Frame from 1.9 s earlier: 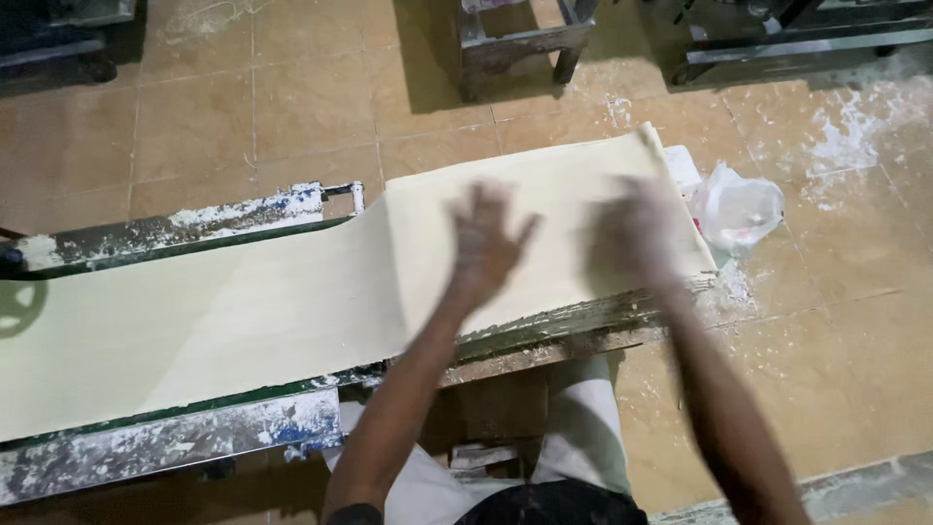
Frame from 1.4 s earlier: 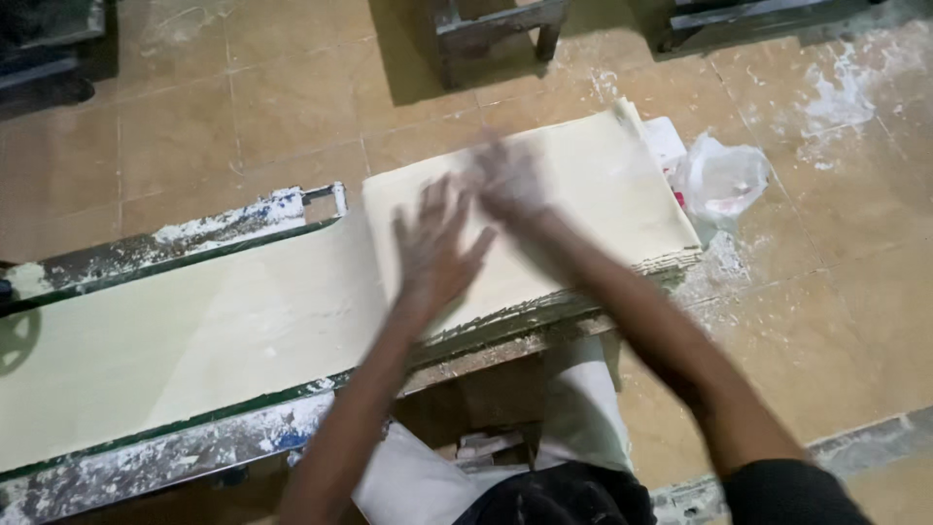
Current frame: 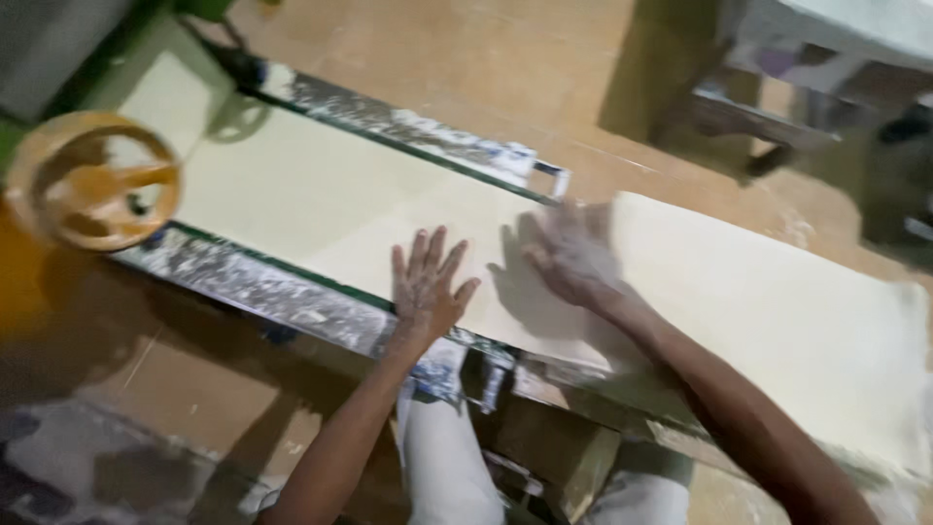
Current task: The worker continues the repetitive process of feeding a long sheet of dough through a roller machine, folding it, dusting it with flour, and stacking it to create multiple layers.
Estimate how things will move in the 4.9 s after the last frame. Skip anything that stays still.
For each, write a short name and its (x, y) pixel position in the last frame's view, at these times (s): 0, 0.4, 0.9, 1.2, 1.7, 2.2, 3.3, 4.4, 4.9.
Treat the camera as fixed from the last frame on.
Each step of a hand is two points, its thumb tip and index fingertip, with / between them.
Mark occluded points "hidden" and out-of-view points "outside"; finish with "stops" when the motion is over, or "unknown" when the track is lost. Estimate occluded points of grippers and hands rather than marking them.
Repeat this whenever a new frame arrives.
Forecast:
long pale dough sheet: (488, 262) (443, 232) (433, 250) (424, 248) (436, 209) (536, 223) (579, 264) (600, 280) (555, 268)
left hand: (480, 290)/(466, 251) (290, 242)/(230, 242) (278, 228)/(277, 233) (308, 227)/(240, 228) (677, 323)/(694, 296) (834, 412)/(849, 399) (929, 494)/outside (814, 462)/(806, 404) (796, 489)/(847, 440)
right hand: (524, 261)/(531, 223) (299, 163)/(304, 130) (330, 137)/(335, 125) (349, 138)/(355, 126) (676, 154)/(673, 141) (786, 224)/(774, 209) (878, 283)/(874, 275) (856, 320)/(893, 298) outside

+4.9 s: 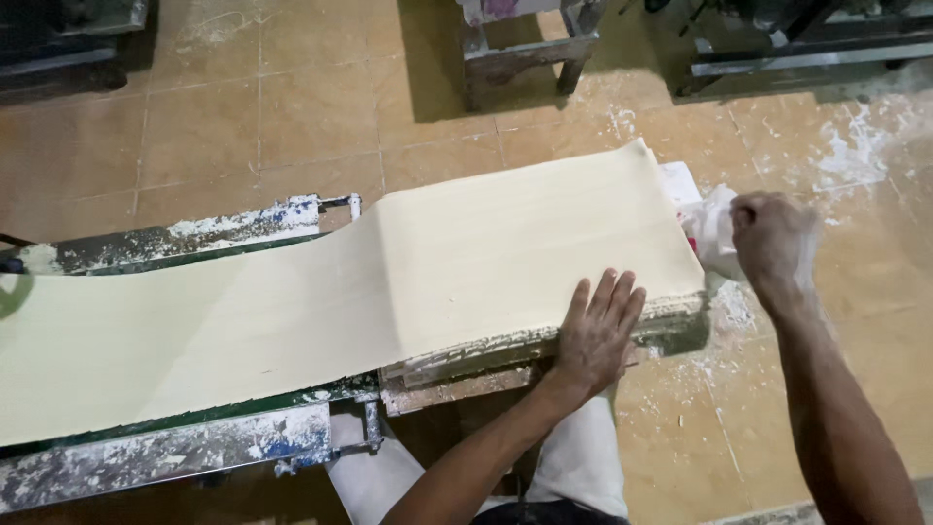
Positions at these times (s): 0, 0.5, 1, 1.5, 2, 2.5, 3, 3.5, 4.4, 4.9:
long pale dough sheet: (357, 295) (343, 315) (347, 311) (341, 303) (316, 316) (268, 315) (260, 339) (252, 339) (250, 304) (273, 295)
left hand: (637, 358)/(643, 298) (514, 381)/(522, 371) (470, 259)/(440, 213) (479, 302)/(463, 257) (411, 244)/(378, 214) (296, 359)/(265, 332) (140, 413)/(107, 444) (91, 400)/(77, 407) (499, 335)/(497, 313) (602, 334)/(590, 304)
right hand: (744, 215)/(732, 227) (701, 246)/(688, 236) (459, 250)/(452, 215) (601, 213)/(638, 183) (580, 196)/(614, 167) (277, 326)/(287, 273) (82, 315)/(98, 303) (88, 277)/(115, 267) (440, 204)/(458, 186) (508, 175)/(525, 179)

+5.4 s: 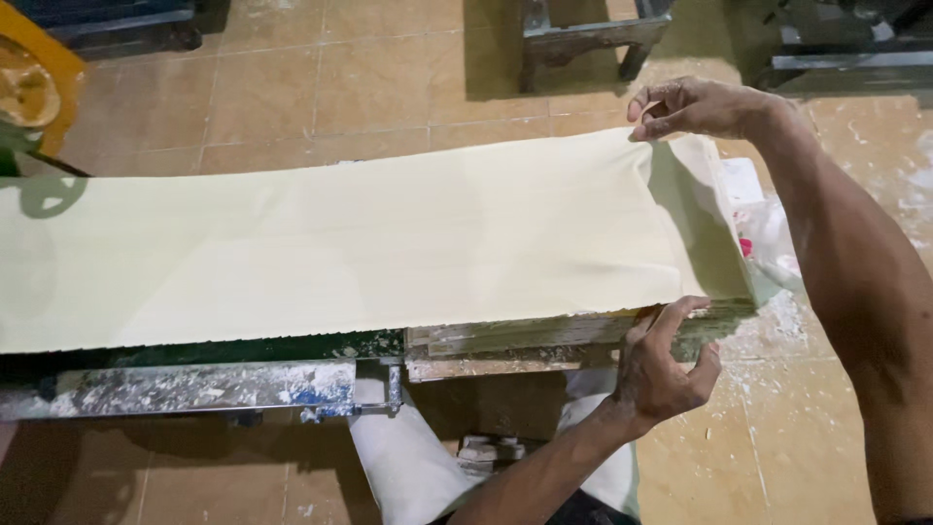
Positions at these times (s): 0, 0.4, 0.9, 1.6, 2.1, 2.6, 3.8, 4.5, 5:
long pale dough sheet: (357, 245) (392, 246) (409, 248) (414, 253) (397, 259) (378, 265) (392, 263) (396, 262) (363, 273)
left hand: (709, 355)/(708, 310) (754, 360)/(747, 326) (793, 393)/(754, 354) (647, 304)/(610, 244) (745, 335)/(742, 292) (515, 263)/(490, 217) (517, 269)/(506, 228) (537, 315)/(543, 278) (463, 266)/(454, 224)
right hand: (634, 142)/(624, 133) (662, 146)/(671, 135) (697, 143)/(690, 131) (655, 196)/(676, 162) (783, 235)/(787, 253) (699, 236)/(691, 213) (603, 201)/(611, 182) (716, 195)/(736, 180) (630, 186)/(655, 160)

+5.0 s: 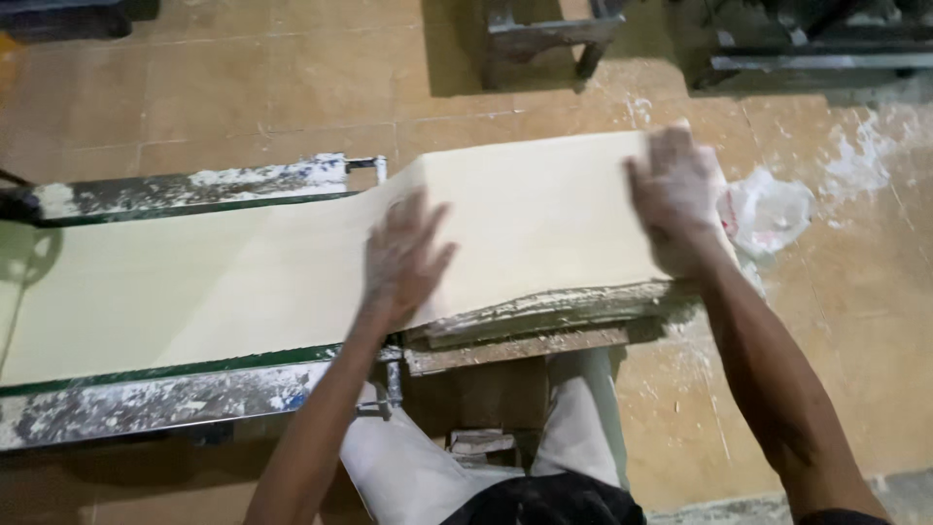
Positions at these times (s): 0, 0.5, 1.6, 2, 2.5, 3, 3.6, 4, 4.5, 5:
long pale dough sheet: (357, 270) (348, 265) (307, 277) (274, 252) (329, 228) (380, 229) (405, 232) (409, 234) (408, 239) (385, 250)
left hand: (463, 258)/(451, 217) (309, 308)/(273, 274) (130, 329)/(87, 347) (321, 285)/(318, 265) (635, 265)/(648, 240) (699, 276)/(700, 255) (765, 312)/(741, 296) (763, 331)/(739, 312) (611, 273)/(585, 234) (606, 333)/(610, 279)
right hand: (618, 175)/(638, 151) (269, 295)/(269, 252) (135, 227)/(139, 218) (282, 122)/(275, 114) (567, 109)/(565, 106) (614, 127)/(621, 121) (653, 128)/(659, 124) (652, 160)/(654, 134) (635, 224)/(648, 183) (750, 233)/(752, 237)

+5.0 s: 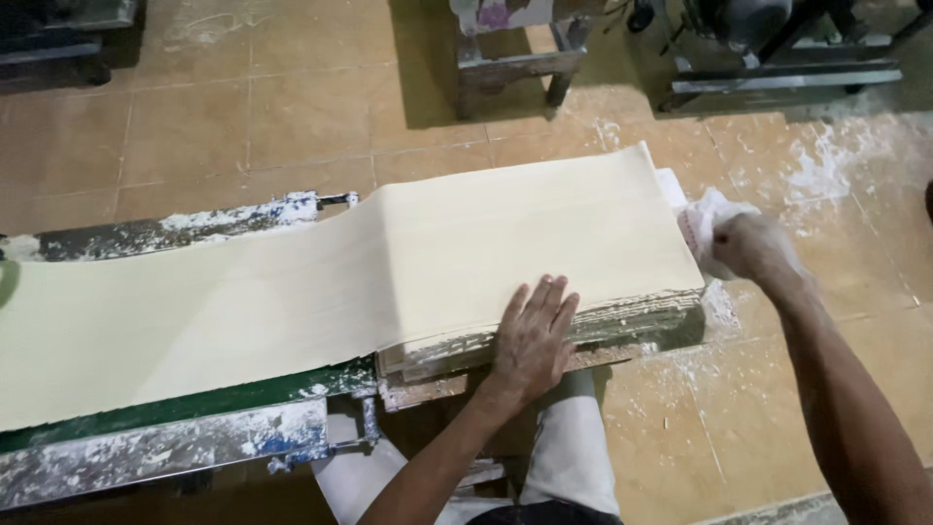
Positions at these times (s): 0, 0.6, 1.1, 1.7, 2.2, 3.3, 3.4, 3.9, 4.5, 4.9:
long pale dough sheet: (357, 283) (354, 286) (354, 288) (356, 284) (346, 297) (311, 296) (303, 299) (262, 321) (213, 325) (225, 310)
left hand: (579, 356)/(579, 302) (509, 303)/(482, 259) (448, 295)/(433, 251) (484, 256)/(460, 215) (463, 215)/(445, 186) (319, 354)/(311, 323) (247, 356)/(224, 343) (128, 405)/(87, 432) (115, 370)/(89, 381) (462, 293)/(472, 283)
right hand: (713, 251)/(716, 254) (540, 257)/(542, 222) (565, 208)/(589, 200) (582, 217)/(596, 183) (502, 242)/(498, 207) (247, 326)/(243, 284) (177, 351)/(172, 311) (69, 284)/(79, 275) (86, 245)/(97, 238) (420, 165)/(411, 159)

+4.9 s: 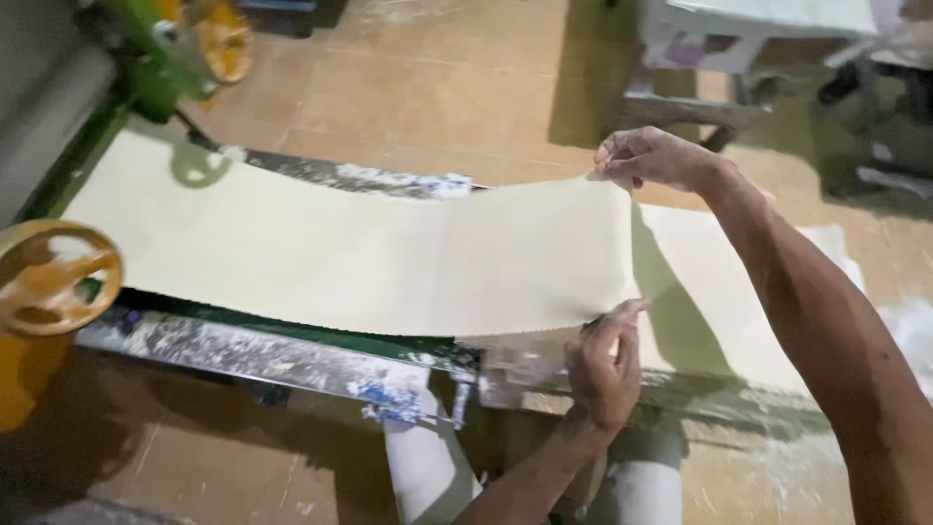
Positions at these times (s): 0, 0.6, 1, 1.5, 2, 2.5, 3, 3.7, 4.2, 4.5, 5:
long pale dough sheet: (394, 260) (487, 249) (521, 263) (517, 269) (500, 270) (490, 277) stops
left hand: (629, 319)/(644, 312) (855, 395)/(845, 368) (884, 428)/(873, 396) outside/(878, 409) (623, 288)/(615, 264) (590, 190)/(577, 167) (595, 222)/(571, 187) (599, 299)/(587, 269) (612, 276)/(580, 245) (622, 237)/(611, 198) (588, 263)/(585, 224)
right hand: (602, 179)/(593, 171) (744, 208)/(740, 189) (784, 223)/(792, 217) (820, 227)/(815, 216) (809, 265)/(848, 243) (840, 255)/(843, 265) (859, 344)/(867, 342) (722, 306)/(738, 286) (647, 277)/(676, 266) (765, 242)/(786, 235) (731, 276)/(762, 250)

